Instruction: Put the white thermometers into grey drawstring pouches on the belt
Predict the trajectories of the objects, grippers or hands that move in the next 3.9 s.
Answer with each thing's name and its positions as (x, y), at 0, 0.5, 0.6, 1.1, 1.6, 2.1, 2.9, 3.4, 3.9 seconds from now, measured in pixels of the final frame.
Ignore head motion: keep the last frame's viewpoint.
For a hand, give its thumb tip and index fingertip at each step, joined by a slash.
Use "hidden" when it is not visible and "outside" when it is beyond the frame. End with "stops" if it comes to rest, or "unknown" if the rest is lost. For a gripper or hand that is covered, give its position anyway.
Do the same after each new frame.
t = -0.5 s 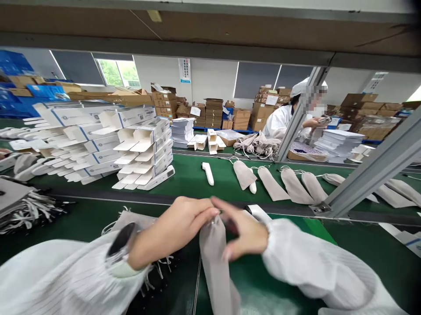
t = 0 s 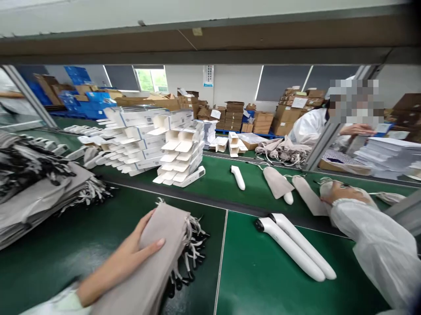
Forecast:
grey drawstring pouch: (328, 194) (347, 201) (347, 201) hidden hidden hidden hidden hidden hidden
white thermometer: (288, 197) (308, 188) (310, 187) (276, 182) hidden hidden hidden hidden hidden
grey drawstring pouch: (157, 249) (225, 248) (223, 250) (221, 263) (222, 270) (248, 281) (315, 314) stops
stack of grey drawstring pouches: (150, 265) (223, 251) (222, 253) (209, 281) stops
white thermometer: (238, 178) (238, 178) (238, 178) (238, 178) (238, 178) (238, 178) (283, 184) (346, 179) (239, 190)
grey drawstring pouch: hidden hidden hidden hidden hidden hidden (215, 261) (221, 272) (226, 270)
left hand: (159, 230)/(155, 206) (228, 225)/(237, 210) (228, 218)/(235, 212) (230, 217)/(228, 220) (254, 212)/(249, 219) (256, 226)/(244, 240) (222, 226)/(221, 225) (219, 226)/(216, 230) (217, 227)/(214, 229)

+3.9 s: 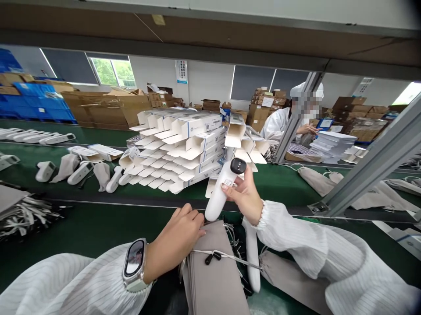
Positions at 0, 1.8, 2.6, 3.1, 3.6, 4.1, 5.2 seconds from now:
stack of grey drawstring pouches: (212, 278) (212, 278) (212, 278) (212, 278) (212, 278) (212, 278) (234, 264)
grey drawstring pouch: (217, 270) (240, 279) (240, 279) (240, 279) (240, 279) (240, 279) (278, 261)
white thermometer: hidden (309, 202) (213, 203) hidden hidden hidden hidden
grey drawstring pouch: hidden (211, 272) (208, 270) (224, 267) (218, 276) (218, 279) (240, 270)
left hand: (205, 228)/(201, 232) (208, 239)/(214, 230) (213, 212)/(211, 224) (201, 210)/(188, 230) (214, 253)/(216, 249) (212, 243)/(206, 260) (259, 271)/(260, 280)
right hand: (225, 185)/(236, 162) (309, 192)/(320, 178) (214, 191)/(210, 197) (249, 187)/(239, 198) (229, 253)/(226, 242) (224, 248)/(223, 252) (296, 295)/(289, 271)

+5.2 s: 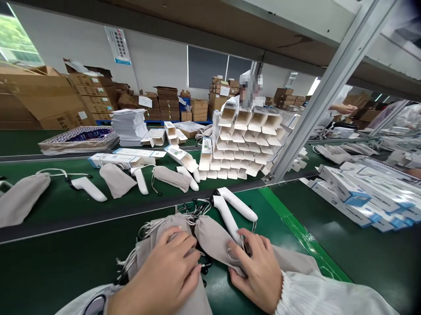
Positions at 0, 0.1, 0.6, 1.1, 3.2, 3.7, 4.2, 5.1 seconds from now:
grey drawstring pouch: (296, 262) (296, 262) (353, 264) (335, 225) hidden hidden hidden hidden
stack of grey drawstring pouches: (168, 267) (162, 266) (150, 264) (147, 276) (143, 291) stops
grey drawstring pouch: (218, 242) (228, 245) (296, 295) (277, 203) hidden hidden hidden hidden
grey drawstring pouch: (181, 267) (175, 262) (155, 261) (153, 271) hidden hidden hidden hidden
grey drawstring pouch: hidden hidden hidden hidden (120, 288) (99, 281) (67, 302) outside
left hand: (198, 261)/(201, 266) (195, 257)/(196, 263) (152, 243)/(153, 214) (147, 241)/(148, 219) (126, 241)/(118, 253) (117, 238)/(115, 250) (86, 239)/(91, 251) (35, 274)/(20, 300)
right hand: (235, 264)/(229, 247) (249, 269)/(244, 262) (328, 303)/(305, 276) (294, 210)/(288, 202) unknown

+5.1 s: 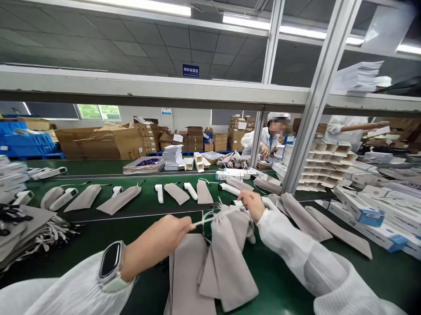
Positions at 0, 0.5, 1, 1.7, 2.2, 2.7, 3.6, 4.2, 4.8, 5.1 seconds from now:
grey drawstring pouch: (232, 258) (254, 222) (275, 224) hidden hidden hidden hidden hidden hidden hidden
white thermometer: (230, 188) (230, 188) (230, 188) (180, 184) hidden hidden hidden hidden hidden hidden
grey drawstring pouch: hidden (216, 258) (205, 249) (179, 250) (142, 236) (172, 198) hidden hidden hidden hidden
white thermometer: (191, 190) (191, 190) (191, 190) (191, 190) (191, 190) (191, 190) (151, 176) (112, 192) hidden hidden
grey drawstring pouch: hidden hidden hidden hidden hidden (136, 246) (128, 261) (101, 252) (47, 255) (55, 253)
left hand: (197, 220)/(189, 233) (228, 233)/(230, 216) (191, 233)/(206, 229) (183, 231)/(178, 239) (161, 214)/(156, 225) (156, 212)/(160, 209) (117, 233)/(123, 240) (102, 228)/(97, 236) (75, 217)/(72, 224) (72, 213)/(77, 220)
right hand: (237, 195)/(233, 205) (251, 208)/(241, 201) (247, 197)/(247, 197) (194, 179)/(202, 173) (173, 209)/(176, 232) (186, 186)/(191, 183) (160, 171)/(169, 160) (127, 183)/(139, 178) (111, 202)/(113, 215) (80, 224)/(89, 216)

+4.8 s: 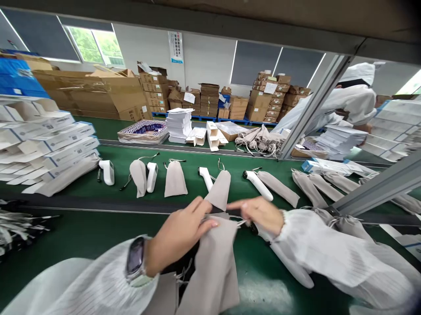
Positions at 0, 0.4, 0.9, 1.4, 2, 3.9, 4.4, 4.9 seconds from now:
grey drawstring pouch: (212, 267) (249, 283) hidden hidden hidden hidden hidden hidden
white thermometer: (259, 185) (259, 185) (264, 178) (269, 171) (171, 214) hidden hidden hidden
grey drawstring pouch: hidden hidden hidden (183, 290) (125, 301) hidden hidden hidden
grey drawstring pouch: hidden hidden hidden hidden hidden (42, 284) outside outside
left hand: (212, 216)/(207, 222) (228, 220)/(229, 226) (198, 244)/(201, 246) (165, 260)/(174, 262) (145, 245)/(137, 258) (60, 240)/(49, 252) outside/(0, 229) outside
right hand: (244, 199)/(236, 211) (231, 230)/(226, 216) unknown

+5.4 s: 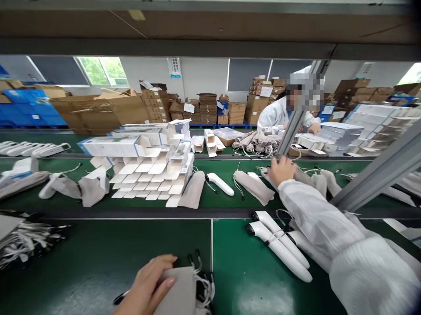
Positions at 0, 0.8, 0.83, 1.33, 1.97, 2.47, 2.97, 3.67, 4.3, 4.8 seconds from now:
white thermometer: (258, 180) (224, 182) (213, 190) hidden hidden hidden hidden hidden hidden hidden
grey drawstring pouch: hidden (168, 307) (164, 308) (112, 300) (227, 166) (215, 175) (215, 175) (215, 175) hidden hidden
white thermometer: (220, 184) (220, 184) (220, 184) (220, 184) (220, 184) (213, 179) (125, 210) hidden hidden hidden
grey drawstring pouch: hidden hidden hidden hidden (116, 289) (83, 296) (25, 311) outside (106, 223) (162, 190)
right hand: (268, 168)/(272, 161) (229, 171)/(243, 149) (220, 177)/(235, 153) (168, 235)/(162, 257) (246, 155)/(256, 150) (213, 181)/(213, 174) (130, 220)/(122, 211) (92, 238)/(101, 251) unknown

